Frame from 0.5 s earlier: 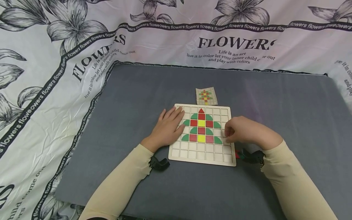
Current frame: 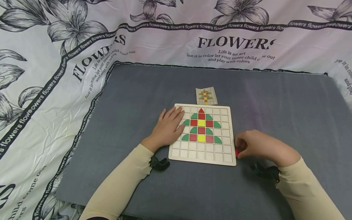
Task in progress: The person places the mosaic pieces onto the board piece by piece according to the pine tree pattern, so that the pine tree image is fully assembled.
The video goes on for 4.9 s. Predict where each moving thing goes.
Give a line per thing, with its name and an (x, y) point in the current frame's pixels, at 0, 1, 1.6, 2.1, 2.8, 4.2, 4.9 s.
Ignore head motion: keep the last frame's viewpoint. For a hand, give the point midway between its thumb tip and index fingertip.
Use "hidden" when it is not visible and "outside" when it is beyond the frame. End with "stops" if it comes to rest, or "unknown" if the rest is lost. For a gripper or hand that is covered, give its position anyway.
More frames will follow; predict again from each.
red square mosaic tile: (238, 153) (237, 147) (210, 146) (201, 148) stops
right hand: (240, 154) (239, 151) (215, 148) (208, 149) (205, 149) (247, 143) (269, 153)

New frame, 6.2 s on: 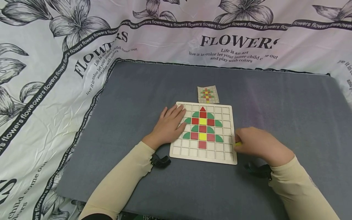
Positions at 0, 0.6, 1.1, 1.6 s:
yellow square mosaic tile: (238, 144) (209, 147) (203, 153) hidden
right hand: (241, 146) (212, 148) (205, 149) unknown

